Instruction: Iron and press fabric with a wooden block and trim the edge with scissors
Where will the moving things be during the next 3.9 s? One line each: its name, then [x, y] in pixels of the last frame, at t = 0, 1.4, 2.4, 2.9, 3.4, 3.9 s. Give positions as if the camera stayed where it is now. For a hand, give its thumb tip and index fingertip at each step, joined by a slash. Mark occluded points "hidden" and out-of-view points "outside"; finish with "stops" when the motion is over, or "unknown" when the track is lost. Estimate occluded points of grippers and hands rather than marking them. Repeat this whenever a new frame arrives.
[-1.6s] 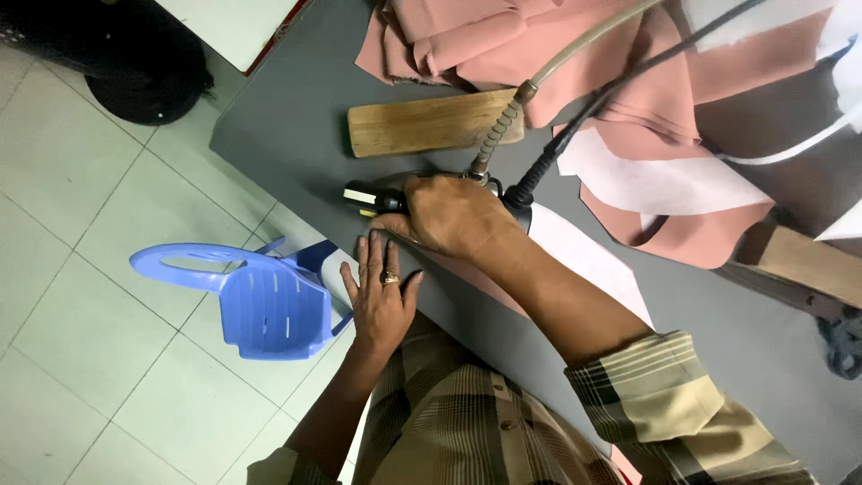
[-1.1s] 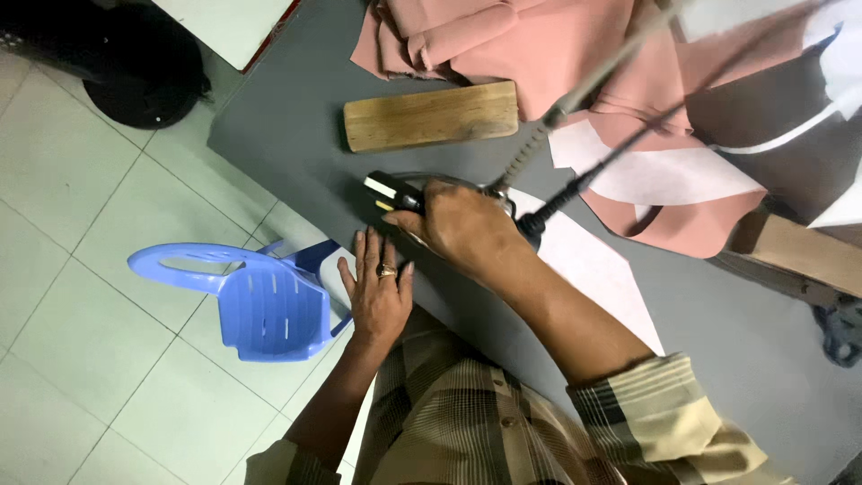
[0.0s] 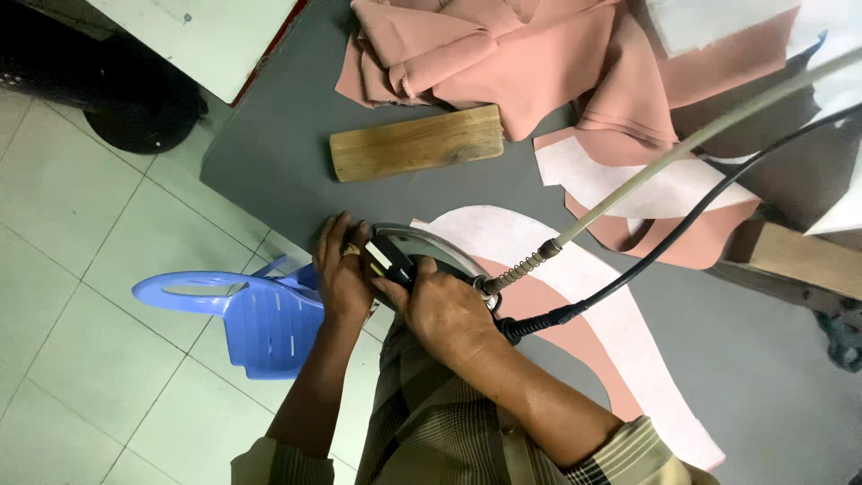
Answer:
steam iron with black handle: [424, 276] [480, 241] [433, 246] [417, 247] [451, 252] [547, 255]
wooden pressing block: [416, 143] [416, 143] [416, 143] [424, 139] [412, 139] [393, 243]
left hand: [367, 249]/[366, 227] [427, 282]/[414, 246] [348, 190]/[336, 158] [440, 183]/[446, 110] [436, 173]/[457, 116] [416, 270]/[438, 235]
right hand: [382, 282]/[424, 283] [442, 215]/[481, 230] [390, 238]/[432, 245] [369, 248]/[411, 254] [404, 262]/[448, 261] [513, 254]/[550, 261]

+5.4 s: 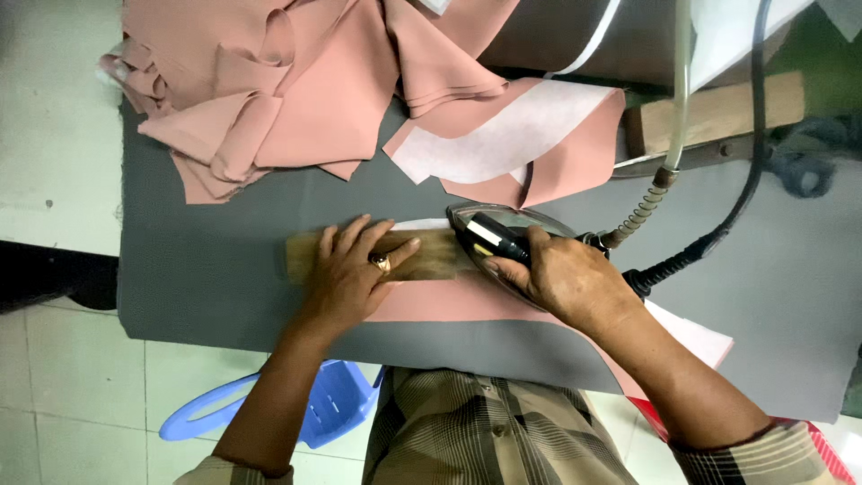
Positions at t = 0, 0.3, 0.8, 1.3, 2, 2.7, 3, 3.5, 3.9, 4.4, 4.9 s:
steam iron with black handle: [525, 252] [523, 250] [528, 247] [489, 256] [462, 248] [455, 239] [448, 234] [445, 281] [534, 286] [542, 291] [551, 269]
wooden pressing block: [373, 256] [369, 240] [344, 248] [306, 241] [292, 240] [293, 239] [292, 238] [295, 239] [353, 268] [385, 268] [386, 282]
left hand: [394, 282]/[417, 246] [396, 264]/[410, 221] [374, 266]/[379, 218] [344, 254]/[327, 207] [331, 250]/[309, 205] [331, 250]/[308, 203] [330, 248]/[304, 201] [332, 250]/[306, 201] [384, 292]/[396, 251] [405, 293]/[433, 257] [406, 308]/[432, 276]
right hand: [495, 260]/[534, 253] [493, 251]/[532, 248] [496, 246]/[531, 241] [453, 278]/[488, 257] [423, 268]/[455, 242] [413, 252]/[451, 236] [409, 233]/[451, 229] [399, 300]/[438, 282] [496, 299]/[534, 291] [517, 298]/[551, 301] [525, 269]/[561, 263]

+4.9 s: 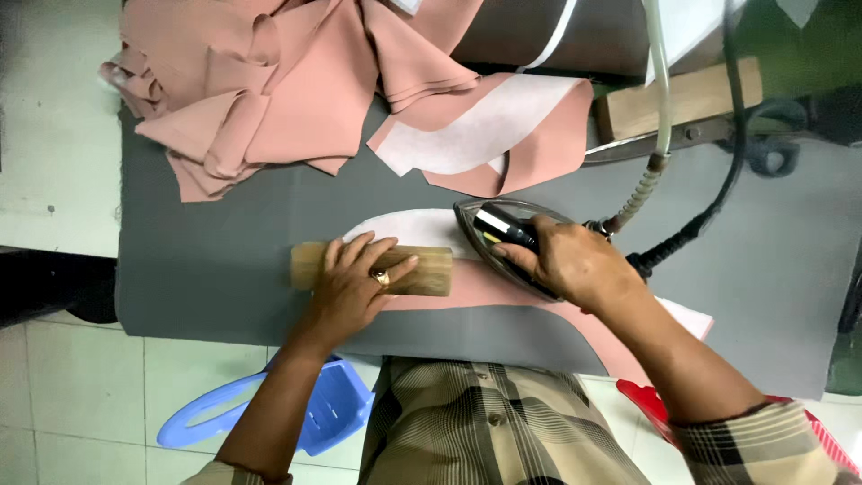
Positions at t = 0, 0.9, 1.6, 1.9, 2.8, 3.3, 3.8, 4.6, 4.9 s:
steam iron with black handle: [525, 245] [398, 270] [360, 311] [355, 309] [404, 281] [391, 271] [380, 259] [448, 258] [446, 252]
wooden pressing block: [372, 269] [299, 245] [293, 240] [280, 233] [281, 231] [264, 250] [276, 315] [304, 288] [310, 279]
left hand: [392, 294]/[416, 261] [336, 261]/[336, 215] [330, 251]/[324, 206] [318, 245]/[307, 197] [319, 242]/[306, 195] [298, 264]/[274, 219] [312, 329]/[307, 290] [340, 302]/[343, 264] [343, 294]/[350, 254]
right hand: [500, 245]/[536, 241] [352, 319]/[382, 283] [317, 351]/[360, 324] [314, 347]/[357, 321] [364, 308]/[410, 294] [346, 290]/[397, 284] [336, 276]/[384, 272] [420, 270]/[465, 269] [416, 263]/[461, 266]

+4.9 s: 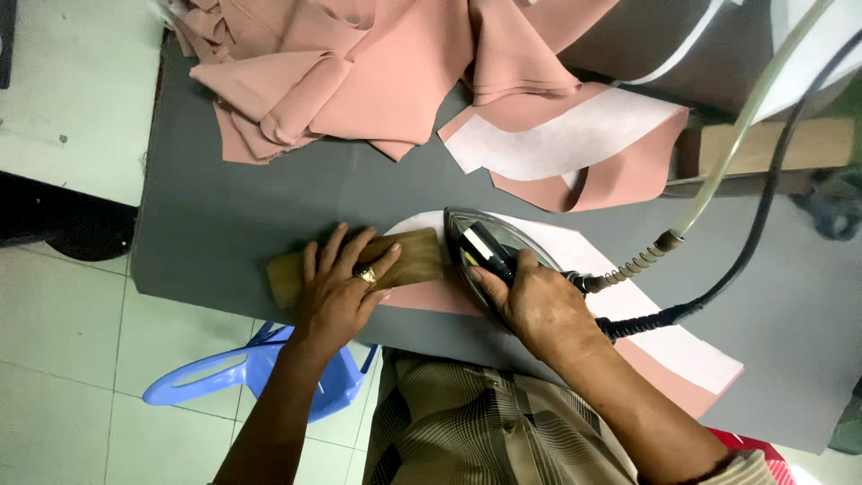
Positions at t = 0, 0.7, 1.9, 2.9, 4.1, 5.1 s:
steam iron with black handle: [509, 267] [502, 248] [608, 283] [645, 297] [618, 317] [623, 287]
wooden pressing block: [354, 268] [363, 259] [456, 237] [460, 237] [434, 234] [458, 243]
left hand: [384, 289]/[402, 249] [389, 282]/[408, 241] [471, 270]/[507, 239] [478, 273]/[510, 241] [450, 270]/[480, 237] [470, 279]/[502, 246]
right hand: [479, 274]/[519, 282] [475, 243]/[515, 257] [597, 276]/[625, 295] [626, 293]/[651, 298] [593, 335]/[618, 330] [591, 281]/[612, 296]

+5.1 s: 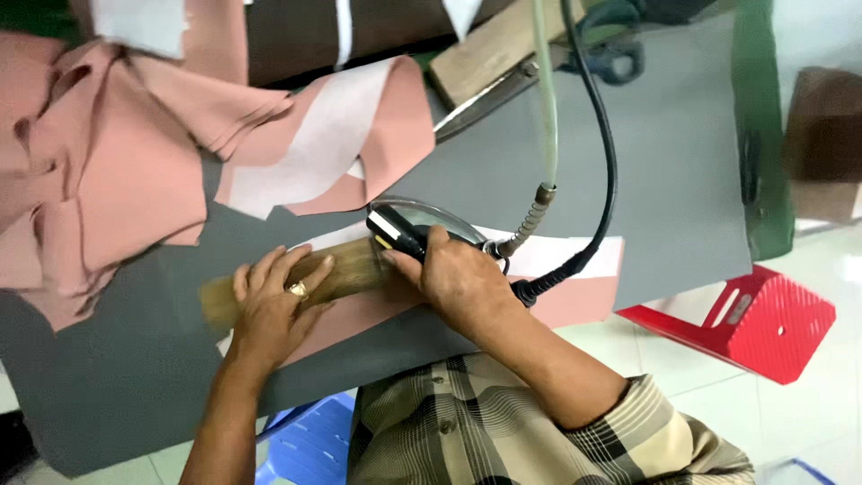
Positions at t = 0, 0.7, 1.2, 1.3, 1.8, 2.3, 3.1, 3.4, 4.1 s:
steam iron with black handle: [434, 245] [571, 275] [577, 269] [573, 267] [593, 306] [612, 288] [626, 265] [560, 282] [569, 266]
wooden pressing block: [292, 283] [398, 250] [408, 248] [411, 245] [445, 248] [472, 249] [415, 251] [381, 251] [406, 251]
left hand: [328, 306]/[336, 262] [423, 283]/[443, 246] [429, 282]/[452, 246] [430, 279]/[456, 247] [461, 283]/[493, 249] [483, 283]/[517, 250] [432, 282]/[458, 245] [403, 281]/[423, 242] [425, 281]/[452, 245]
right hand: [393, 259]/[437, 255] [543, 298]/[575, 300] [542, 280]/[572, 291] [542, 272]/[568, 287] [585, 286]/[597, 312] [619, 266]/[624, 293] [618, 243]/[630, 259] [523, 276]/[544, 288] [541, 251]/[556, 274]

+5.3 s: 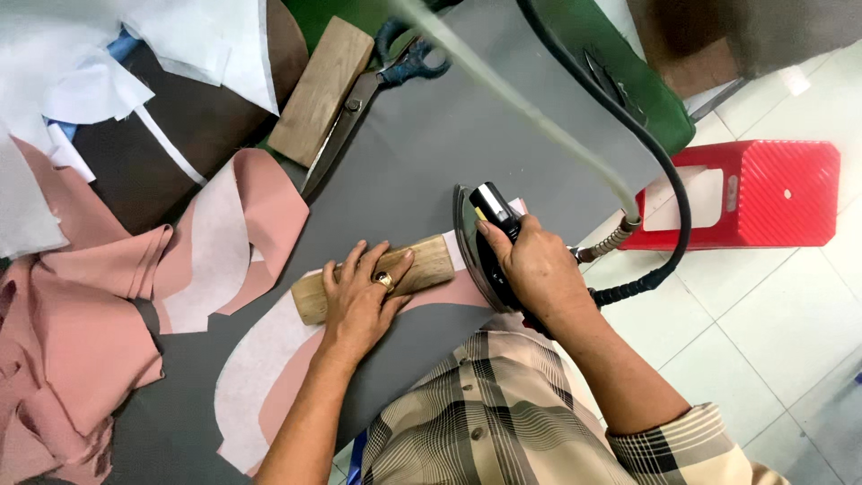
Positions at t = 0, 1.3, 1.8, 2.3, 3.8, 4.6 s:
steam iron with black handle: [501, 249] [547, 220] [586, 243] [587, 219] [484, 264] [396, 260]
wooden pressing block: [373, 279] [412, 264] [452, 248] [433, 264] [276, 328] [276, 328]
left hand: [405, 298]/[414, 257] [440, 285]/[453, 242] [478, 270]/[492, 226] [461, 280]/[464, 237] [433, 329]/[395, 331] [507, 254]/[449, 271]
right hand: [484, 224]/[520, 239] [533, 200]/[565, 207] [574, 231]/[603, 242] [582, 224]/[611, 221] [477, 288]/[492, 253] [366, 288]/[385, 247]

